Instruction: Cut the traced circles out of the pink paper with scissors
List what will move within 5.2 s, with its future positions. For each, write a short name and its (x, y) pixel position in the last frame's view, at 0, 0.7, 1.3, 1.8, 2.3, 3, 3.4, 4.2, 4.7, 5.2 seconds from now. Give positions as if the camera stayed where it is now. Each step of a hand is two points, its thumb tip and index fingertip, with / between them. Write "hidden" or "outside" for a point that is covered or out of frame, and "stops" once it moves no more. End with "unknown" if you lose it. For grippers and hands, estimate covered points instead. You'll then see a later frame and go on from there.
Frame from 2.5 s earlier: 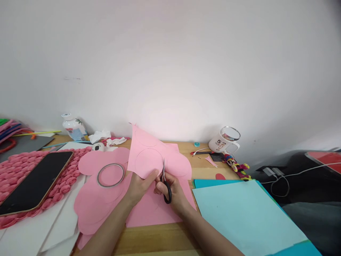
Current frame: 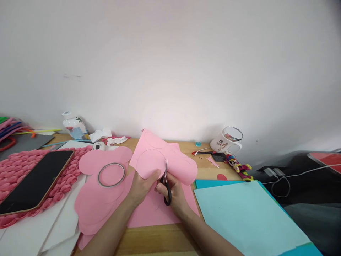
left hand: (159, 171)/(158, 169) (159, 170)/(156, 173) (158, 169)/(155, 161) (158, 167)/(156, 163) (160, 170)/(158, 168) (160, 170)/(158, 168) (159, 170)/(158, 170) (159, 171)/(158, 167) stops

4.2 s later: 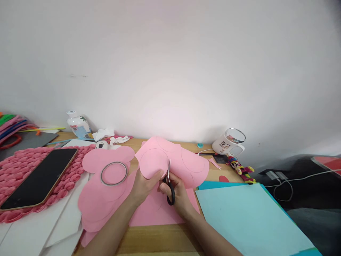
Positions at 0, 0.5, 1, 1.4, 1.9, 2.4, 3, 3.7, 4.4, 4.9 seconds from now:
pink paper with traced circles: (172, 159) (172, 158) (172, 158) (180, 157) (172, 160) stops
left hand: (162, 171)/(160, 167) (162, 171)/(160, 169) (163, 171)/(160, 166) (162, 169)/(160, 165) (161, 169)/(160, 170) (162, 170)/(160, 170) (164, 171)/(160, 166) (163, 172)/(161, 166) (164, 173)/(161, 173) (163, 172)/(161, 174)

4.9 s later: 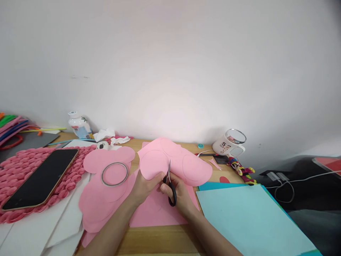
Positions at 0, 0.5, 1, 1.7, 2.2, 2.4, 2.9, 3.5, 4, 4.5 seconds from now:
left hand: (163, 172)/(162, 174) (164, 172)/(163, 170) (164, 173)/(163, 172) (165, 173)/(163, 173) (161, 169)/(159, 166) (162, 170)/(160, 166) (162, 170)/(161, 167) (162, 170)/(160, 167) (160, 167)/(159, 166) (161, 168)/(159, 162)

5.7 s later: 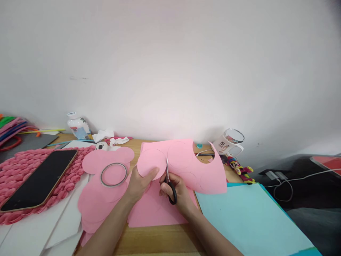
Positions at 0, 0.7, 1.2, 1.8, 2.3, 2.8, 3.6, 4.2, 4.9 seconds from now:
pink paper with traced circles: (181, 163) (182, 164) (183, 166) (186, 166) (187, 167) (187, 167) (187, 167) (186, 167) (186, 171)
left hand: (158, 168)/(157, 163) (157, 167)/(156, 162) (159, 169)/(156, 163) (161, 172)/(159, 170) (161, 172)/(159, 173) (160, 172)/(159, 174) (160, 171)/(157, 174) (158, 169)/(153, 175) (162, 172)/(160, 175)

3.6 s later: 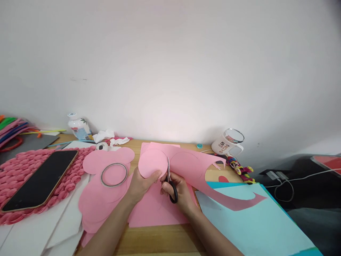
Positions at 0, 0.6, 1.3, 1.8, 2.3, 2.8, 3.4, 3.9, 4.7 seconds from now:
pink paper with traced circles: (188, 166) (187, 167) (186, 171) (186, 171) (185, 172) (185, 172) (185, 173) (185, 174) (184, 177)

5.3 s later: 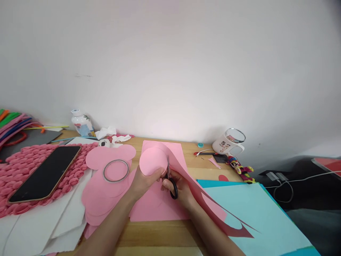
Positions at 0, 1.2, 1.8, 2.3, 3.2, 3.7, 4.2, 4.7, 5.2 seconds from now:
pink paper with traced circles: (184, 174) (184, 175) (183, 175) (183, 174) (181, 162) stops
left hand: (162, 169)/(159, 175) (161, 168)/(158, 173) (161, 168)/(157, 169) (161, 167)/(158, 169) (162, 169)/(161, 159) (162, 169)/(162, 161) (161, 168)/(158, 167) (159, 164)/(155, 172) (163, 169)/(160, 161)

